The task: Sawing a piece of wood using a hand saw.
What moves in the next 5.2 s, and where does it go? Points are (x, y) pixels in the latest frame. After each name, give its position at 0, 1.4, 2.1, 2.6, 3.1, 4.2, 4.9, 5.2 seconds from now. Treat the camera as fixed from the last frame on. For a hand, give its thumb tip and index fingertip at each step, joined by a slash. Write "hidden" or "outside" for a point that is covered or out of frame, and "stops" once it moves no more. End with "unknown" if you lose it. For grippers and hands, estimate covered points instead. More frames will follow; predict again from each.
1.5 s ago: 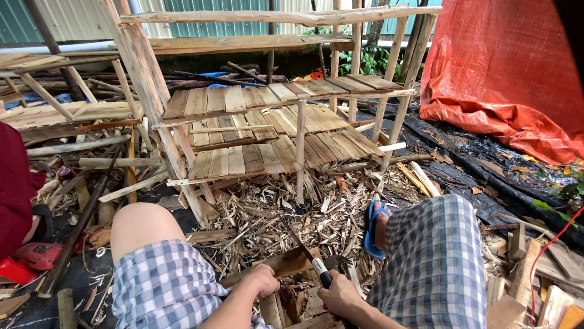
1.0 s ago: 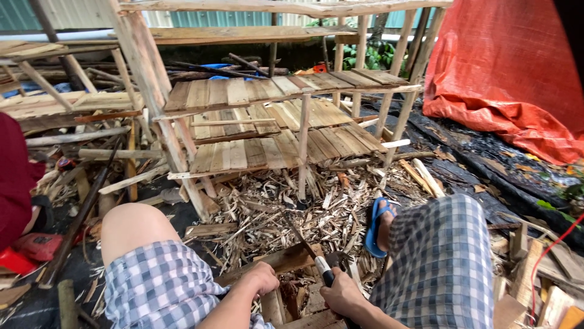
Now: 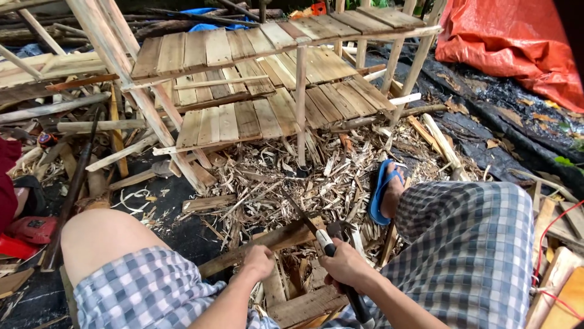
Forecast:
hand saw with black and white handle: (320, 234) (324, 250) (326, 263) (321, 249) (325, 250) (330, 252) (338, 269) (322, 238)
brown length of wood: (251, 251) (258, 267) (242, 285) (243, 269) (249, 268) (254, 258) (256, 255) (264, 255)
left hand: (270, 264)/(273, 257) (268, 279)/(273, 267) (265, 274)/(269, 240) (280, 258)/(272, 246) (277, 253)/(275, 255) (271, 239)/(277, 241) (278, 237)/(282, 245) (280, 243)/(283, 250)
right hand: (324, 259)/(326, 258) (327, 281)/(329, 277) (325, 295)/(331, 294) (320, 281)/(320, 270) (329, 284)/(328, 272) (334, 290)/(333, 268) (337, 300)/(340, 275) (323, 274)/(323, 263)

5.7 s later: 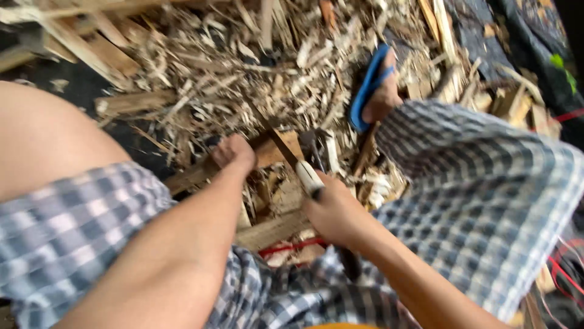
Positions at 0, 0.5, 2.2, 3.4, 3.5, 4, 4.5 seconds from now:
hand saw with black and white handle: (301, 165) (305, 178) (297, 184) (269, 162) (281, 171) (272, 157) (284, 176)
brown length of wood: (214, 164) (210, 169) (206, 177) (207, 182) (201, 176) (201, 176) (192, 175)
left hand: (230, 151)/(235, 157) (232, 149)/(241, 158) (227, 159)/(230, 166) (228, 164)/(232, 169) (222, 159)/(226, 162) (225, 159)/(228, 164) (214, 156)/(220, 164)
right hand: (305, 209)/(300, 197) (307, 219)/(300, 190) (300, 219)/(306, 191) (276, 191)/(270, 184) (290, 222)/(285, 204) (277, 197)/(280, 178) (283, 219)/(290, 190)

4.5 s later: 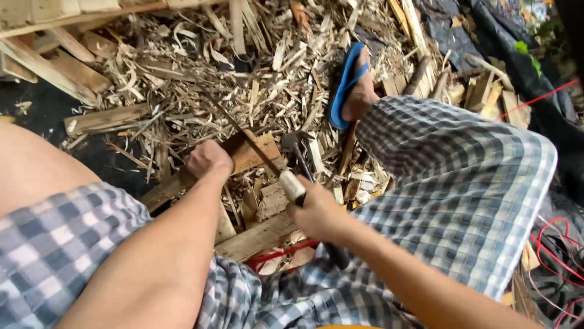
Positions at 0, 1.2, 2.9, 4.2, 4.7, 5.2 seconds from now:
hand saw with black and white handle: (285, 174) (277, 160) (299, 179) (283, 171) (283, 176) (283, 170)
brown length of wood: (192, 172) (203, 175) (192, 175) (193, 178) (190, 173) (192, 171)
left hand: (215, 154)/(220, 162) (228, 162)/(230, 168) (217, 154)/(215, 150) (220, 156)/(221, 161) (219, 154)/(221, 158) (217, 151)/(221, 154)
right hand: (282, 216)/(289, 188) (279, 192)/(280, 172) (305, 221)/(301, 186) (291, 203)/(284, 195) (290, 207)/(282, 186) (284, 209)/(282, 188)

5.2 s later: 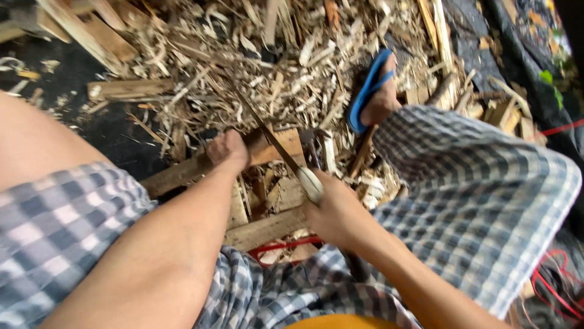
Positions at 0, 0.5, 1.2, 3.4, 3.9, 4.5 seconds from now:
hand saw with black and white handle: (302, 170) (300, 168) (302, 176) (293, 156) (284, 148) (300, 181)
brown length of wood: (204, 164) (208, 162) (204, 168) (221, 169) (216, 171) (209, 171)
left hand: (231, 146)/(234, 149) (233, 145)/(235, 152) (235, 150)/(237, 158) (250, 147)/(247, 153) (246, 157)/(248, 162) (235, 154)/(240, 162)
right hand: (301, 208)/(298, 187) (300, 205)/(299, 178) (307, 208)/(303, 181) (293, 187)/(297, 173) (281, 180)/(291, 164) (302, 217)/(302, 187)

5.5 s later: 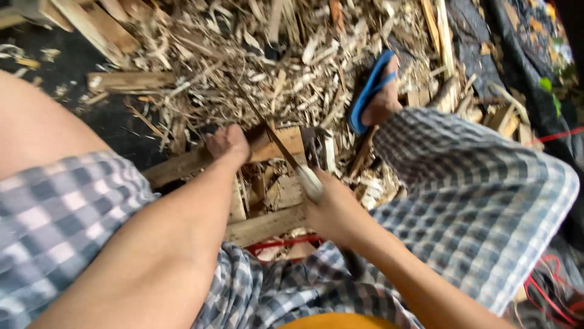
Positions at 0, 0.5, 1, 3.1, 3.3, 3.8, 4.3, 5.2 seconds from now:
hand saw with black and white handle: (302, 169) (295, 163) (289, 156) (289, 138) (291, 142) (323, 199) (298, 150) (321, 178)
brown length of wood: (205, 155) (203, 153) (204, 153) (210, 155) (210, 149) (199, 150) (197, 145) (203, 156)
left hand: (230, 140)/(234, 146) (231, 141)/(231, 145) (231, 139)/(232, 144) (236, 138)/(237, 142) (237, 137)/(234, 140) (234, 145)/(228, 141) (236, 140)/(228, 135) (239, 154)/(233, 145)
right hand: (297, 206)/(296, 189) (300, 196)/(295, 179) (289, 191)/(295, 167) (288, 170)/(294, 152) (298, 177)/(299, 157) (331, 231)/(327, 201) (296, 185)/(302, 164) (321, 212)/(324, 189)

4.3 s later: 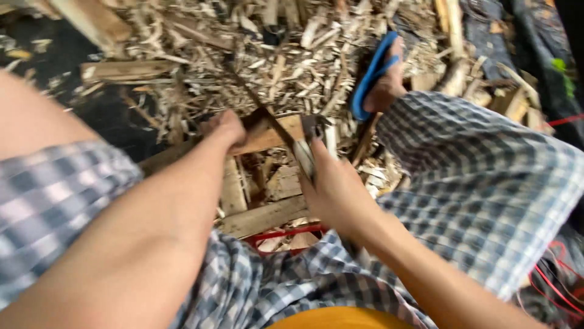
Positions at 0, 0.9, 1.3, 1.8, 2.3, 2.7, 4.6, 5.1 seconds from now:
hand saw with black and white handle: (298, 145) (323, 173) (308, 164) (281, 126) (291, 135) (317, 172) (319, 181) (304, 114)
brown length of wood: (200, 143) (206, 154) (199, 152) (207, 144) (218, 153) (206, 156) stops
left hand: (238, 137)/(230, 132) (242, 152)/(235, 143) (230, 137)/(225, 135) (242, 146)/(234, 142) (241, 151)/(234, 149) (242, 148)/(228, 145) (240, 138)/(235, 146) (235, 142)/(229, 137)
right hand: (297, 181)/(303, 160) (323, 207)/(326, 184) (310, 194)/(315, 175) (283, 158)/(291, 140) (290, 161)/(297, 145) (315, 203)/(320, 177) (323, 211)/(326, 198) (304, 136)/(306, 128)

